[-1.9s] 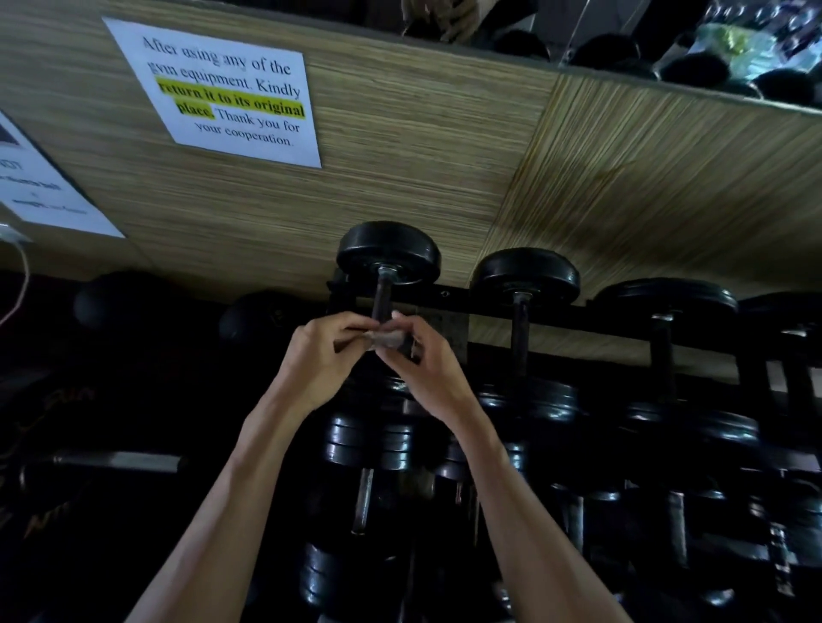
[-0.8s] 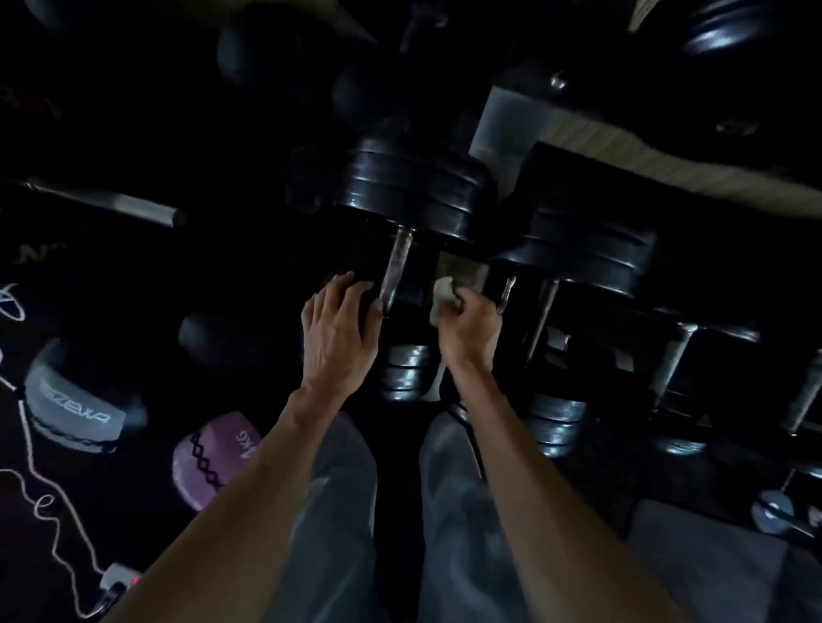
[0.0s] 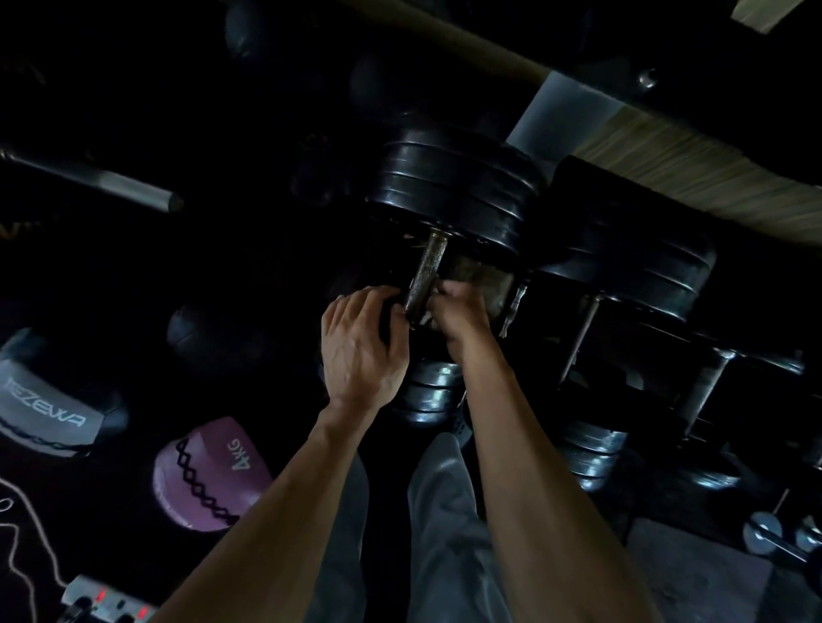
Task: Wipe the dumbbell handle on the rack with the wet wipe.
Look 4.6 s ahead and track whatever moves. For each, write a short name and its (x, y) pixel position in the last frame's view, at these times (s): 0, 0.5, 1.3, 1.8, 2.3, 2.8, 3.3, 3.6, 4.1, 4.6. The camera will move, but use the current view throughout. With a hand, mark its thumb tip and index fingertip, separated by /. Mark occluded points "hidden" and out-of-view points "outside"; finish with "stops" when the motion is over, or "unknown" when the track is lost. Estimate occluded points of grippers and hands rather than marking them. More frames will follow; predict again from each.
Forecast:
white wet wipe: (430, 312) (428, 299) (436, 284) (439, 275) (443, 264) (445, 253) (429, 271) (427, 281) (428, 298) (424, 307)
right hand: (422, 305)/(411, 303) (432, 315)/(419, 315) (436, 295)/(424, 300) (441, 283)/(425, 290) (446, 269)/(432, 274) (452, 261)/(429, 262) (443, 280)/(420, 292) (440, 297)/(422, 306) (437, 307)/(421, 315) (432, 315)/(420, 319)

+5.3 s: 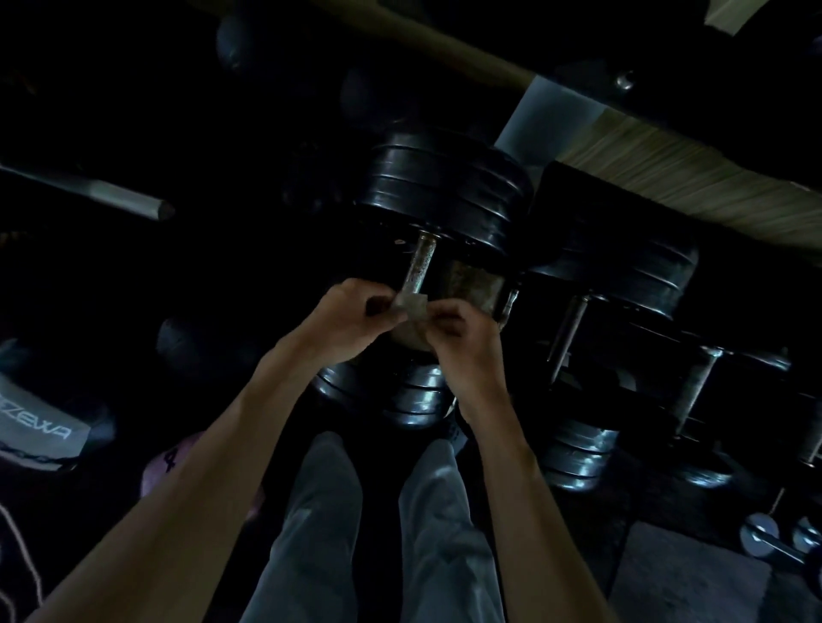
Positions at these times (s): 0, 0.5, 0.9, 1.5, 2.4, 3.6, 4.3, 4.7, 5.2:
white wet wipe: (411, 312) (414, 252) (412, 241) (416, 243) (416, 262) (404, 287) (396, 300) stops
left hand: (402, 312)/(391, 319) (409, 247)/(417, 254) (406, 243)/(416, 261) (411, 246)/(422, 260) (402, 255)/(402, 279) (403, 282)/(395, 295) (389, 292)/(388, 308) (389, 294)/(389, 312) (397, 296)/(390, 313)
right hand: (428, 323)/(422, 311) (437, 327)/(429, 316) (433, 329)/(422, 318) (435, 344)/(419, 339) (435, 344)/(413, 347) (438, 347)/(430, 338) stops

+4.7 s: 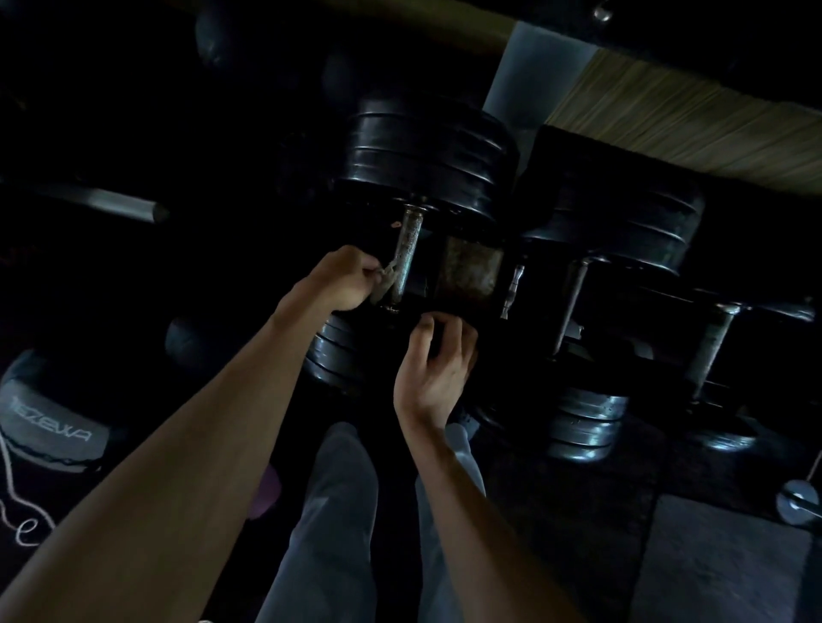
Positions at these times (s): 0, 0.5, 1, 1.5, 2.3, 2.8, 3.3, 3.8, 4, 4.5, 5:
white wet wipe: (384, 281) (386, 283) (392, 289) (388, 278) (398, 268) (514, 353) (629, 362) (601, 293) (595, 278) (597, 277) (589, 286)
left hand: (378, 274)/(380, 293) (387, 275)/(382, 293) (384, 292)/(382, 300) (381, 271)/(382, 286) (396, 257)/(394, 269) (506, 335)/(503, 317) (549, 338)/(550, 326) (546, 335)/(543, 326) (546, 334)/(543, 329) (545, 334)/(549, 332) (544, 337)/(548, 334)
right hand: (430, 324)/(420, 320) (430, 324)/(420, 320) (430, 325)/(420, 319) (429, 324)/(421, 320) (426, 320)/(418, 316) (517, 356)/(522, 324) (638, 345)/(643, 344) (604, 299)/(595, 286) (585, 277)/(573, 294) (595, 277)/(592, 289) (596, 283)/(582, 306)

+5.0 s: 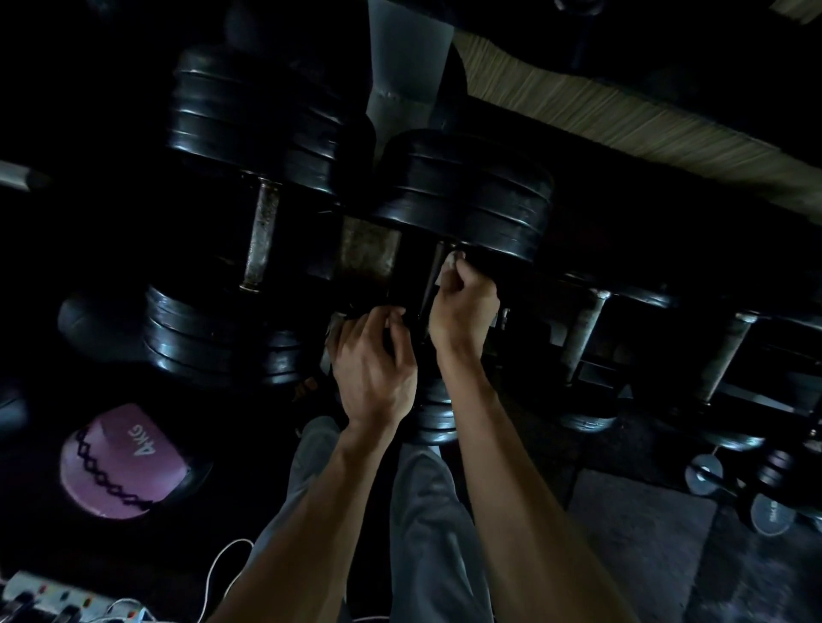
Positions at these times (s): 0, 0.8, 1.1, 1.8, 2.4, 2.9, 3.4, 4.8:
white wet wipe: (448, 267) (442, 290) (437, 304) (432, 317) (429, 321) (437, 343) (435, 251) (435, 252)
left hand: (390, 319)/(405, 316) (392, 320)/(405, 321) (392, 321)/(405, 321) (393, 322)/(404, 321) (394, 321)/(406, 320) (421, 343)/(430, 328) (419, 258)/(431, 275) (436, 250)/(441, 250)
right hand: (456, 265)/(439, 288) (454, 286)/(437, 304) (450, 300)/(440, 323) (444, 319)/(427, 326) (441, 324)/(421, 332) (445, 340)/(432, 337) (464, 352)/(448, 340) (469, 359)/(442, 345)

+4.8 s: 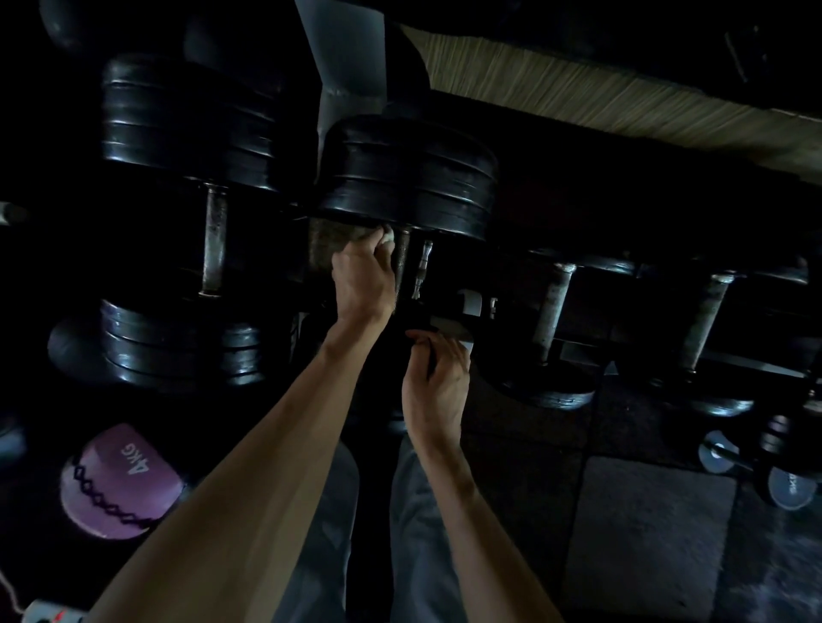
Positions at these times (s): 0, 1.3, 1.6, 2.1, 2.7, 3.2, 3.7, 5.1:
white wet wipe: (387, 240) (386, 248) (386, 254) (383, 255) (382, 265) (381, 275) (383, 283) (481, 380)
left hand: (386, 238)/(394, 238) (377, 255)/(385, 257) (377, 266)/(386, 259) (373, 261)/(388, 274) (373, 278)/(387, 282) (371, 290)/(385, 292) (376, 304)/(386, 302) (476, 356)/(484, 347)
right hand: (427, 344)/(404, 334) (433, 348)/(411, 337) (431, 348)/(410, 338) (431, 349)/(409, 338) (431, 349)/(411, 339) (433, 349)/(412, 341) (430, 349)/(410, 340) (491, 385)/(488, 386)

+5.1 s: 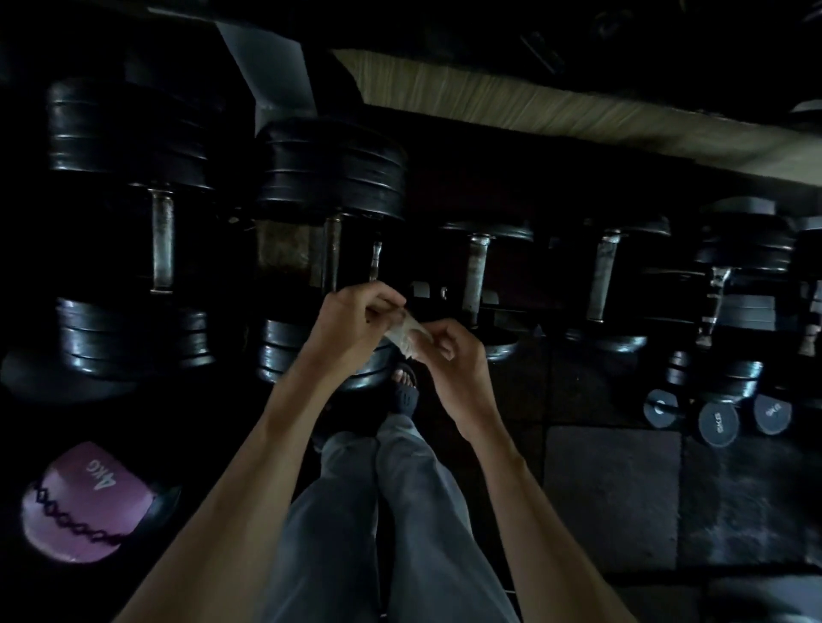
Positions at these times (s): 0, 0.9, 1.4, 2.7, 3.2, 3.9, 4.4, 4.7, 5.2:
white wet wipe: (406, 333) (483, 312) (484, 307) (478, 278) (485, 285) (484, 269) (483, 255) (487, 258) (494, 306)
left hand: (399, 312)/(405, 304) (454, 303)/(449, 299) (454, 309)/(456, 302) (454, 311)/(457, 307) (459, 307)/(463, 309) (458, 311)/(461, 308) (461, 309)/(464, 307) (462, 308)/(464, 307) (484, 299)/(475, 282)
right hand: (415, 336)/(414, 338) (486, 312)/(478, 326) (494, 312)/(484, 324) (494, 279)/(481, 288) (501, 288)/(488, 301) (496, 272)/(483, 285) (498, 259)/(489, 267) (498, 257)/(488, 268) (514, 300)/(502, 293)

